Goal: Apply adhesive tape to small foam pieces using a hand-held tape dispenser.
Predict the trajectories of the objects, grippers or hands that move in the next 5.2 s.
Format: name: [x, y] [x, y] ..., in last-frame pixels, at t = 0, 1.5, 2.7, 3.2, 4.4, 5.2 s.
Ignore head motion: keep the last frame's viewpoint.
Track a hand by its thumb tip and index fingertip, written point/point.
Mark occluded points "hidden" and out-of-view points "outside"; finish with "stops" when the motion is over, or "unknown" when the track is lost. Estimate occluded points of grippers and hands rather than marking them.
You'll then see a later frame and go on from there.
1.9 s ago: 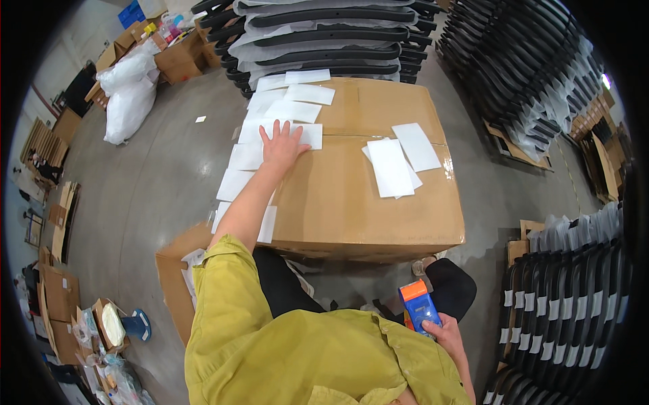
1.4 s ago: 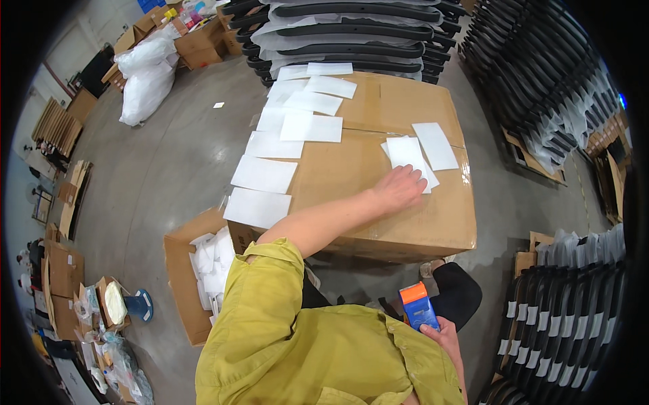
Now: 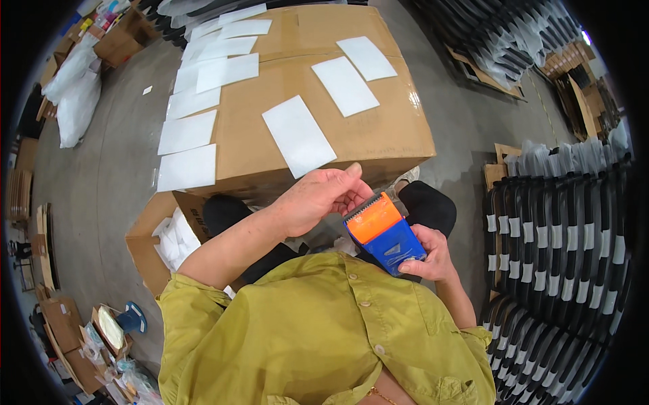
blue and orange tape dispenser: [385, 236] [358, 215] [382, 229] [388, 238] [432, 222] [454, 208]
white foam piece: [299, 137] [301, 144] [299, 117] [423, 208] [222, 105] [221, 107]
left hand: [368, 181]/[369, 194] [270, 161]/[282, 171] [329, 145]/[330, 139] [373, 201]/[375, 191] [216, 110]/[208, 91] [421, 215]/[426, 180]
right hand: [397, 269]/[398, 243] [367, 230]/[365, 227] [397, 252]/[389, 243] [397, 239]/[389, 232] [468, 227]/[446, 216] [489, 223]/[471, 201]

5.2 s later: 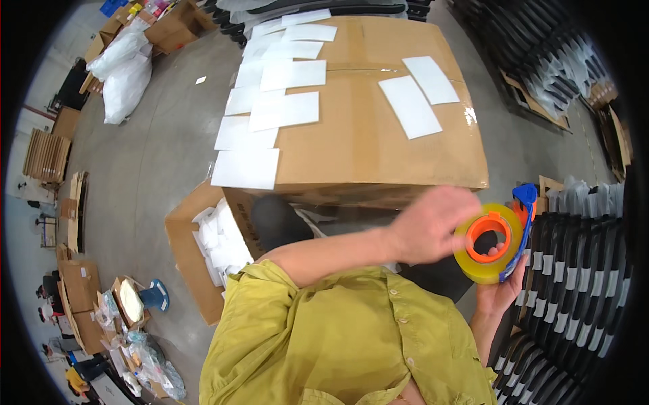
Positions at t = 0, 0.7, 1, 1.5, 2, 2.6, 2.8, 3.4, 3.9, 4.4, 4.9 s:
blue and orange tape dispenser: [497, 239] [477, 248] [455, 259] [440, 252] [439, 242] [436, 247] [435, 254] [445, 241] [440, 258] [439, 256] [457, 259]
white foam piece: [410, 106] [403, 133] [410, 148] [410, 148] [404, 155] [404, 163] [405, 168] [476, 359] [284, 153] stops
white foam piece: [431, 80] [431, 80] [431, 80] [431, 80] [431, 80] [431, 80] [431, 80] [431, 80] [431, 80] [431, 80] [421, 101]
left hand: [468, 244]/[477, 211] [409, 166]/[412, 155] [437, 196]/[429, 193] [430, 198]/[425, 200] [400, 131]/[394, 126] [387, 186]/[394, 203] [414, 185]/[418, 195] [454, 276]/[466, 274] [277, 172]/[255, 143] [306, 148]/[286, 115] [430, 137]/[423, 116]
right hand: [526, 258]/[513, 235] [494, 273]/[483, 248] [462, 293]/[454, 269] [449, 287]/[447, 262] [448, 265]/[445, 260] [448, 265]/[440, 259] [445, 272]/[441, 267] [454, 258]/[447, 263] [451, 260]/[442, 258] [449, 262]/[439, 259] [465, 278]/[457, 270]

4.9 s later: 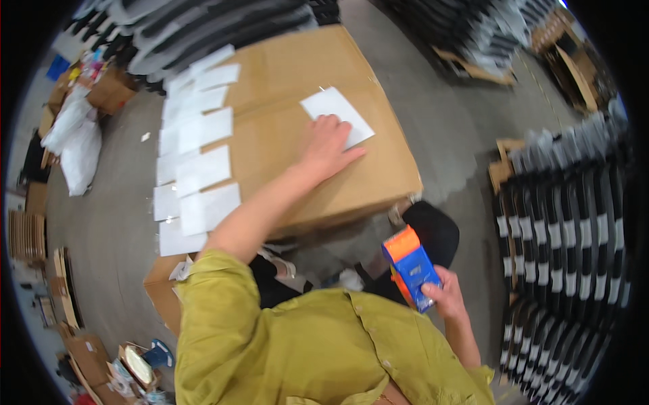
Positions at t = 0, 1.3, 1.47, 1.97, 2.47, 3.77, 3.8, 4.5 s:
blue and orange tape dispenser: [412, 268] [386, 281] [384, 274] [390, 268] [380, 254] [418, 295] [416, 286] [422, 260]
white foam piece: [338, 116] [330, 172] [330, 172] [337, 171] [333, 181] [485, 317] [474, 284] [237, 24]
left hand: [356, 151]/[345, 131] [354, 235]/[354, 236] [357, 226]/[351, 230] [329, 143]/[320, 143] [304, 140]/[300, 133] [416, 290]/[426, 284] [413, 271]/[427, 261] [232, 40]/[228, 27]
right hand: [422, 287]/[416, 278] [397, 312]/[398, 291] [395, 307]/[395, 286] [397, 296]/[397, 282] [391, 266]/[386, 262] [427, 263]/[421, 260] [433, 262]/[427, 260] [436, 265]/[429, 271]

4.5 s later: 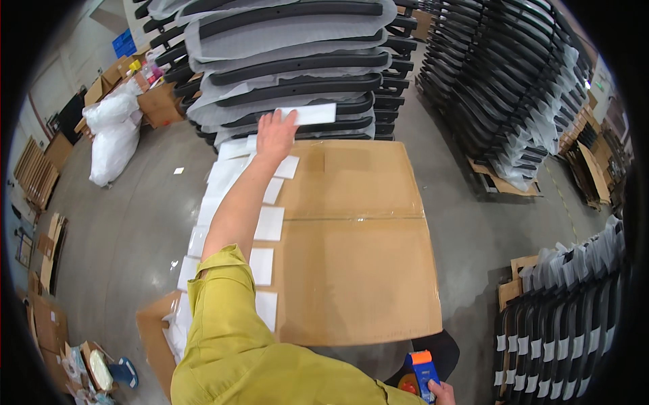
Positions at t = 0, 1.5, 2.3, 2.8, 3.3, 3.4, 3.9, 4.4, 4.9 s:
blue and orange tape dispenser: [421, 377] [417, 370] [427, 372] [422, 368] [423, 373] [425, 370] [432, 364] [430, 364] [423, 362]
white foam piece: [305, 114] [300, 143] [304, 146] stops
open cardboard box of foam pieces: [168, 334] [168, 334] [168, 334] [168, 334] [168, 334] [168, 334] [201, 361] [218, 371] [218, 371]
left hand: [295, 128]/[295, 112] [279, 139]/[282, 134] [298, 132]/[287, 125] [303, 133]/[294, 128] [116, 235]/[110, 223] [137, 317]/[128, 313] [255, 385]/[255, 386] [258, 392]/[244, 394] [272, 386]/[263, 388]
right hand: [433, 382]/[425, 385] [427, 379]/[421, 383] [432, 392]/[429, 389] [441, 380]/[432, 382] [449, 362]/[429, 372] [451, 356]/[431, 369] [455, 348]/[437, 362] [448, 350]/[434, 362] [441, 349]/[430, 361]

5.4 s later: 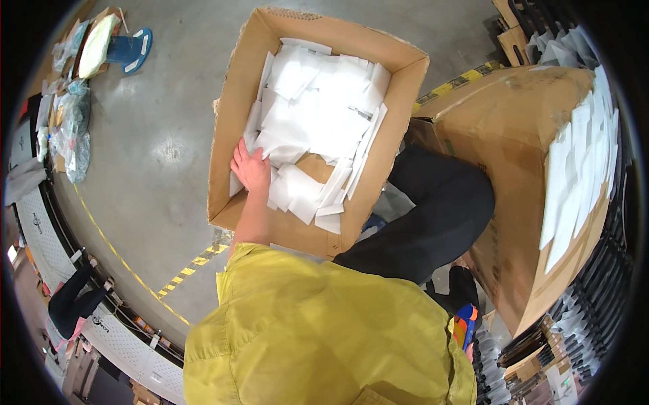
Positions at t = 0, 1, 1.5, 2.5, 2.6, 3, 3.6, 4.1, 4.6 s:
blue and orange tape dispenser: [464, 327] [456, 320] [446, 304] [439, 321] [435, 323] [435, 323] [435, 321] [455, 341] [461, 351]
bunch of white foam pieces: [248, 167] [268, 144] [221, 156] [572, 303] [569, 283] [580, 287] stops
white foam piece: hidden hidden hidden [567, 264] [562, 249] [566, 259] [580, 295] [540, 286] [538, 288]
left hand: [267, 157]/[260, 152] [261, 154]/[250, 149] [214, 152]/[207, 143] [574, 268]/[578, 249] [572, 250]/[581, 229] [550, 268]/[565, 261] [575, 294]/[577, 305] [520, 290]/[538, 292] [494, 345]/[487, 342]
right hand: [484, 333]/[469, 328] [471, 329]/[458, 325] [463, 311]/[455, 308] [441, 335]/[437, 320] [437, 338]/[432, 322] [437, 339]/[432, 323] [437, 337]/[433, 321] [449, 361]/[450, 339] [448, 370]/[454, 354]

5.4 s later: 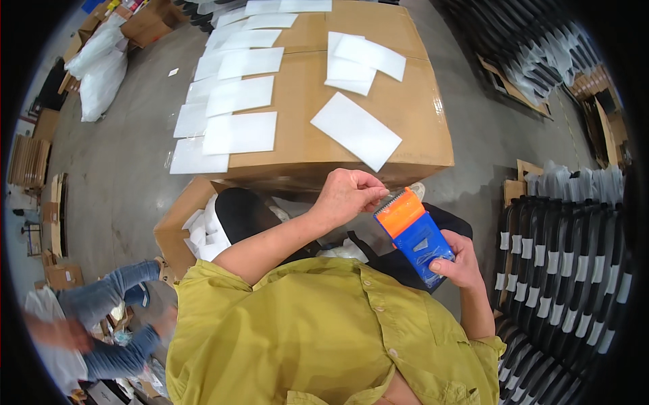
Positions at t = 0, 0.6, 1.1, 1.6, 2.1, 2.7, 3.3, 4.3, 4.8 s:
blue and orange tape dispenser: [416, 237] [443, 219] [434, 184] [426, 211] [416, 252] [413, 268] [402, 249] [402, 244] [412, 253]
white foam piece: [356, 132] [356, 132] [360, 132] [365, 142] [363, 142] [404, 163] [319, 6] [307, 19] [307, 19]
white foam piece: [371, 57] [371, 57] [371, 57] [371, 57] [371, 57] [371, 57] [371, 57] [371, 57] [359, 105]
left hand: [382, 194]/[382, 195] [361, 122]/[356, 124] [343, 116]/[335, 111] [348, 177]/[359, 191] [378, 154]/[380, 158] [407, 199]/[409, 195] [297, 19]/outside [381, 71]/[384, 50] [340, 110]/[372, 105]
right hand: [430, 265]/[427, 249] [461, 241]/[453, 226] [449, 191]/[438, 187] [440, 220]/[429, 216] [420, 276]/[423, 267] [417, 288]/[417, 278] [412, 253]/[405, 255] [415, 248]/[408, 253] [422, 268]/[415, 263]

